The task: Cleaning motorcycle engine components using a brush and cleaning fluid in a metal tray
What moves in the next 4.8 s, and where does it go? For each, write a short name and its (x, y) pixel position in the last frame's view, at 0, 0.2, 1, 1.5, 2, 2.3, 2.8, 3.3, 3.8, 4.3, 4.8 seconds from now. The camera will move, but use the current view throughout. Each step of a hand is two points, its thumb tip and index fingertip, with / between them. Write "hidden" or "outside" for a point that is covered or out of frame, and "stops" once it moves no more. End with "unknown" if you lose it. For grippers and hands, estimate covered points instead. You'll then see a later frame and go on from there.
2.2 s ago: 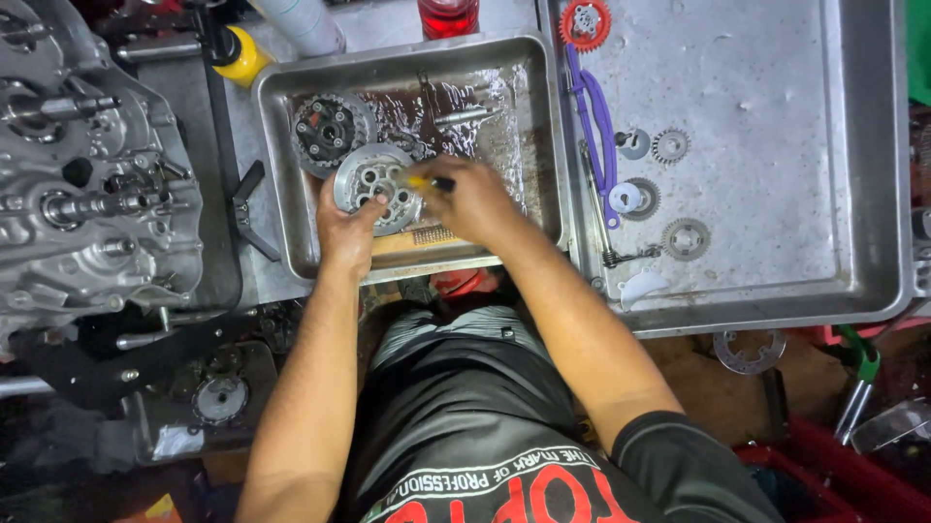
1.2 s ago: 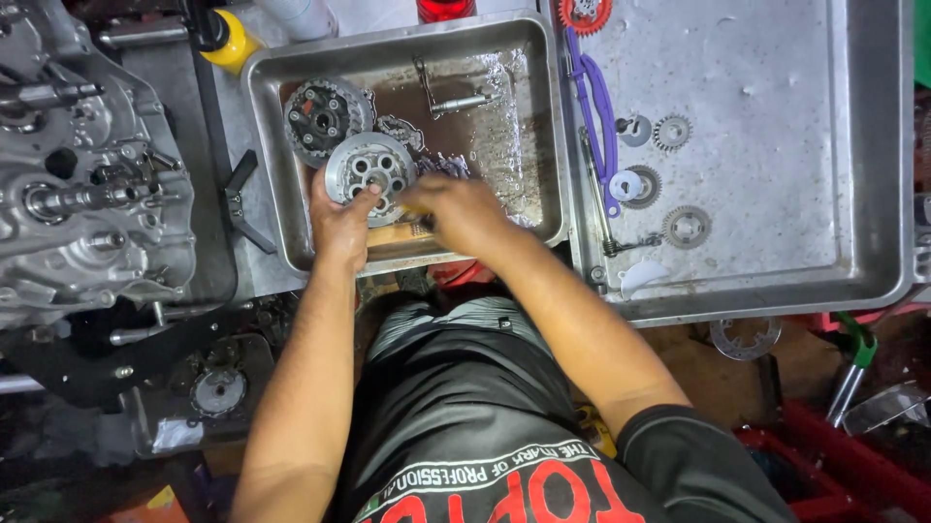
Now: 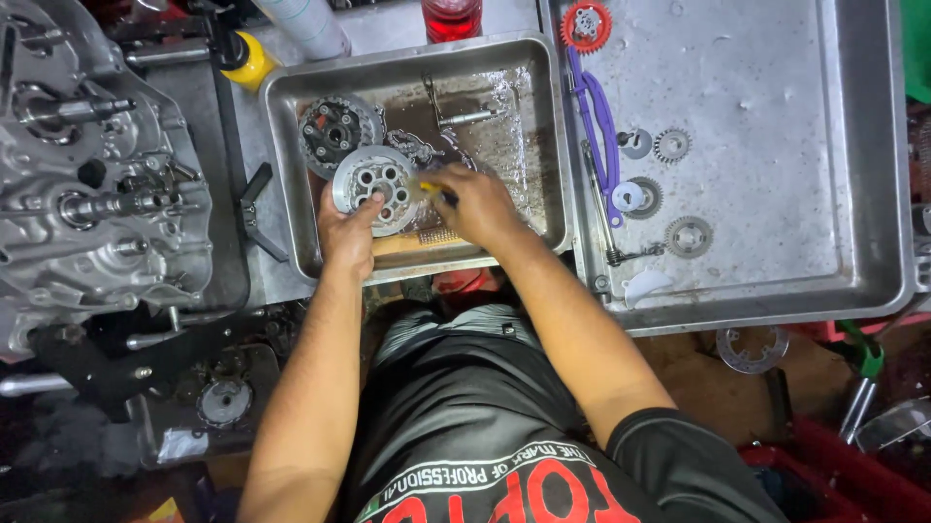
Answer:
round silver clutch plate with holes: (377, 189) (377, 189) (374, 186) (395, 200) (397, 195) (406, 198) (412, 184) (399, 185) (396, 187) (390, 191) (387, 193)
yellow-handled paintbrush: (428, 186) (427, 198) (398, 230) (491, 181) (390, 211) (402, 212) (418, 175) (398, 170) (403, 181) (401, 160) (412, 159)
left hand: (379, 200)/(343, 179) (377, 203)/(343, 183) (380, 196)/(343, 175) (381, 229)/(400, 193) (395, 238)/(346, 183) (396, 235)/(346, 183) (421, 198)/(385, 158) (406, 200)/(381, 158) (413, 200)/(384, 154) (403, 205)/(375, 166) (404, 211)/(376, 181)
right hand: (432, 205)/(422, 184) (407, 218)/(408, 201) (396, 243)/(385, 228) (482, 186)/(480, 168) (365, 220)/(365, 205) (401, 237)/(392, 219) (401, 201)/(394, 179) (397, 200)/(390, 173) (404, 195)/(398, 174) (398, 181)/(392, 157) (401, 176)/(396, 158)

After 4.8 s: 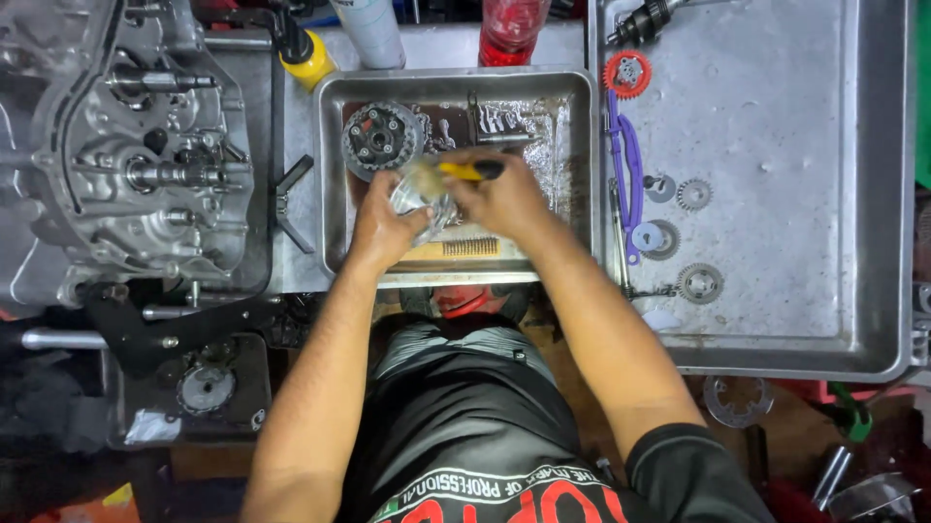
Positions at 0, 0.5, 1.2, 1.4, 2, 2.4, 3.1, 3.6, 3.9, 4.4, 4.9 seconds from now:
round silver clutch plate with holes: (422, 200) (419, 200) (420, 206) (410, 221) (411, 202) (410, 204) (406, 204) (403, 197) (412, 202) (402, 196) (395, 201)
yellow-handled paintbrush: (457, 171) (431, 206) (459, 172) (423, 202) (450, 196) (453, 196) (471, 193) (478, 180) (447, 167) (461, 183) (447, 188)
left hand: (435, 220)/(412, 187) (435, 222)/(422, 173) (431, 228)/(416, 186) (416, 215)/(415, 181) (419, 217)/(409, 174) (415, 219)/(398, 180) (416, 222)/(399, 169) (416, 209)/(399, 172) (421, 208)/(407, 170) (412, 207)/(395, 165) (404, 208)/(378, 174)
right hand: (444, 186)/(442, 168) (425, 223)/(425, 202) (456, 187)/(454, 165) (406, 214)/(408, 195) (437, 202)/(434, 183) (447, 206)/(444, 188) (461, 208)/(461, 191) (469, 199)/(471, 181) (437, 180)/(440, 163) (448, 193)/(453, 178) (443, 202)/(440, 186)

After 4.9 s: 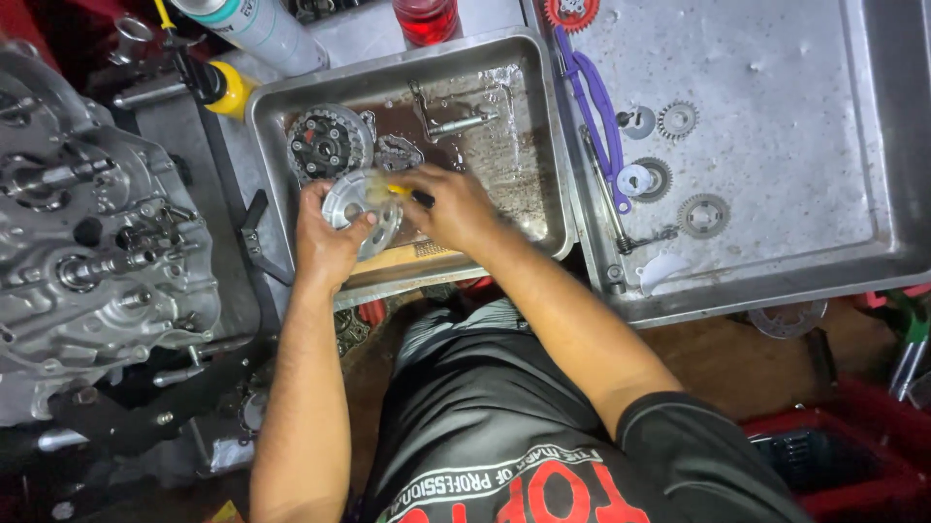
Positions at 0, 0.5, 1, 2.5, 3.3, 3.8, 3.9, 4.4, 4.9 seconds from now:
yellow-handled paintbrush: (400, 190) (392, 214) (432, 179) (395, 190) (384, 206) (411, 198) (395, 191) (412, 181) (359, 206)
left hand: (371, 216)/(335, 190) (380, 232)/(348, 185) (374, 227)/(337, 191) (372, 223)/(335, 199) (366, 221)/(327, 190) (367, 218)/(322, 187) (366, 215)/(324, 184) (373, 219)/(331, 181) (366, 213)/(360, 190)
right hand: (400, 205)/(392, 190) (379, 233)/(376, 213) (426, 194)/(426, 177) (387, 205)/(377, 186) (374, 219)/(368, 201) (392, 206)/(387, 185) (384, 198)/(381, 180) (403, 202)/(401, 182) (336, 219)/(328, 195)

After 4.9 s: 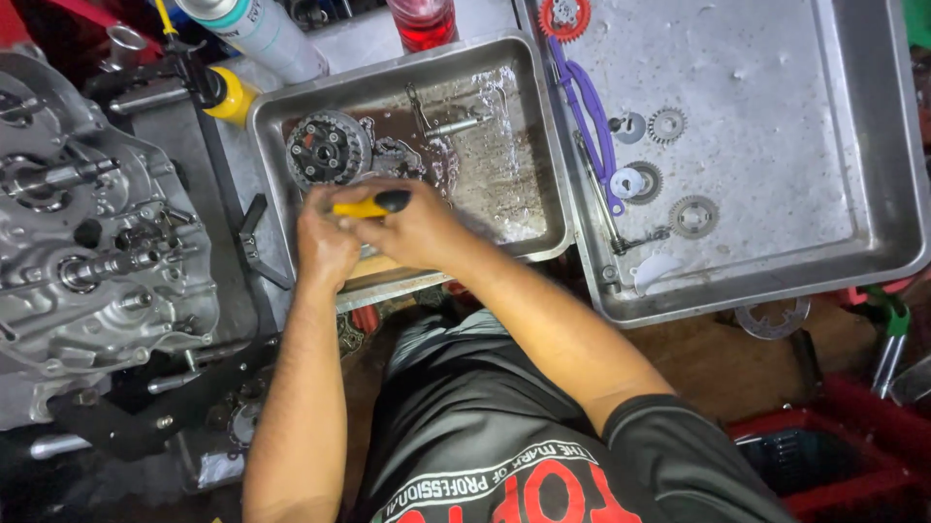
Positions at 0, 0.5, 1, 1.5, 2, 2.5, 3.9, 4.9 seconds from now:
round silver clutch plate with holes: (349, 222) (357, 214) (357, 218) (362, 209) (354, 217) (351, 218) (356, 200) (359, 208)
yellow-handled paintbrush: (361, 208) (411, 180) (375, 208) (400, 175) (428, 186) (419, 201) (354, 233) (382, 237)
left hand: (363, 218)/(358, 194) (368, 228)/(334, 195) (376, 221)/(347, 192) (369, 221)/(329, 179) (366, 229)/(326, 184) (361, 229)/(339, 195) (319, 201)/(336, 198) (340, 187)/(338, 180)
right hand: (338, 221)/(330, 197) (398, 202)/(392, 183) (360, 216)/(338, 203) (397, 193)/(386, 170) (407, 203)/(403, 181) (409, 217)/(407, 198) (334, 241)/(325, 222) (384, 245)/(371, 230)

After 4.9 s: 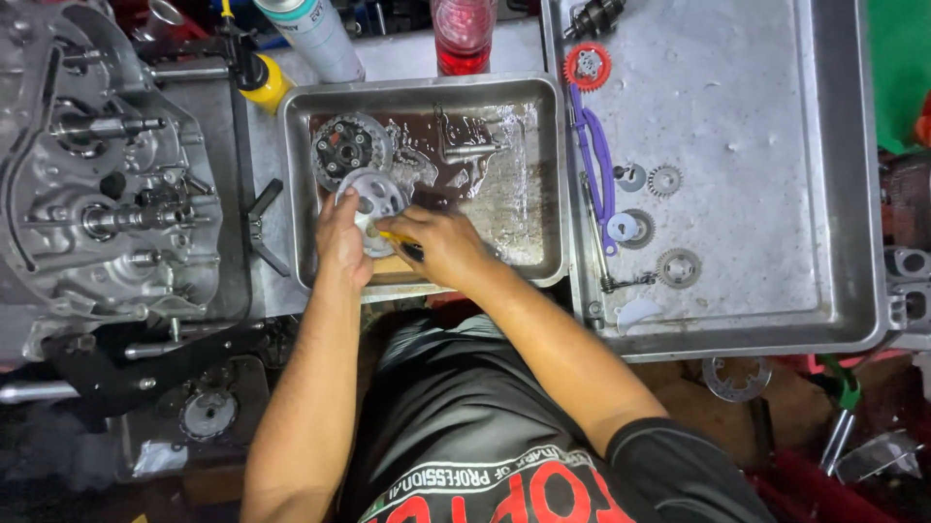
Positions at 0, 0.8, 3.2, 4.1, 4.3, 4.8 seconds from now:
round silver clutch plate with holes: (372, 209) (384, 204) hidden (424, 216) (420, 220) (390, 220)
yellow-handled paintbrush: (394, 238) (407, 207) (474, 249) stops
clear plastic bottle of red fluid: (463, 32) (463, 32) (463, 32) outside outside (552, 126)
left hand: (358, 186)/(357, 180) (353, 193)/(365, 182) (381, 204)/(385, 188) (420, 228)/(398, 222) (411, 230)/(393, 218) (377, 228)/(372, 207)
right hand: (392, 247)/(383, 231) (407, 217)/(398, 196) (425, 163)/(487, 74) outside outside (522, 180)/(580, 97)

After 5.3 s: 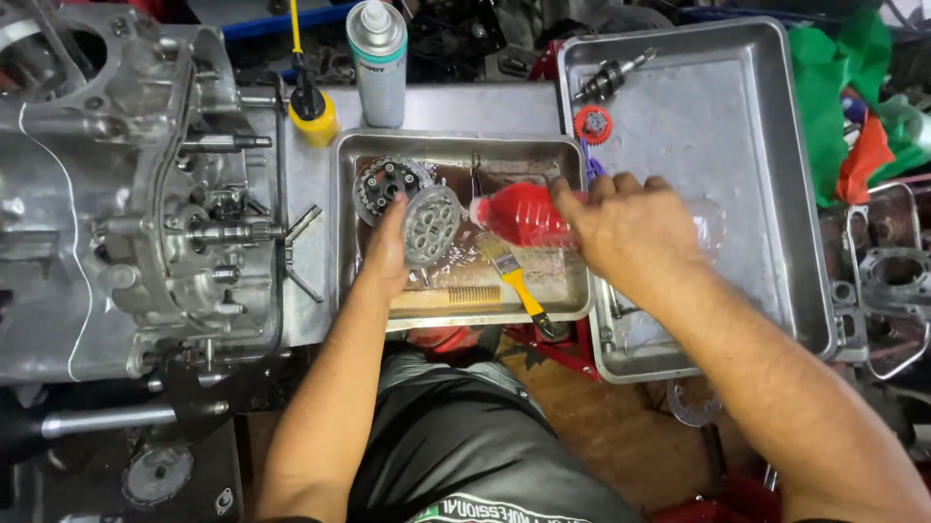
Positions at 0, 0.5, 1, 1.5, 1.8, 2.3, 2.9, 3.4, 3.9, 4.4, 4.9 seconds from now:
round silver clutch plate with holes: (429, 225) (435, 215) (434, 208) (428, 196) (432, 185) (441, 185) (441, 180) (428, 170) (424, 169) (447, 193) (439, 213)
clear plastic bottle of red fluid: (589, 221) (628, 197) (646, 203) (648, 223) (635, 243) (652, 227) (659, 223) (654, 237) (675, 222) (680, 233) (658, 237)
left hand: (401, 197)/(421, 198) (408, 191)/(423, 193) (399, 186)/(415, 187) (391, 173)/(409, 171) (402, 156)/(416, 162) (406, 153)/(433, 152) (406, 150)/(431, 148) (381, 143)/(416, 134) (373, 152)/(410, 136) (468, 226)/(447, 198) (458, 257)/(413, 167)
right hand: (588, 241)/(564, 193) (622, 203)/(589, 167) (637, 208)/(608, 169) (635, 226)/(608, 190) (622, 244)/(592, 209) (631, 233)/(600, 163) (629, 228)/(602, 165) (637, 252)/(599, 180) (664, 249)/(619, 163) (683, 270)/(626, 177) (660, 273)/(603, 188)

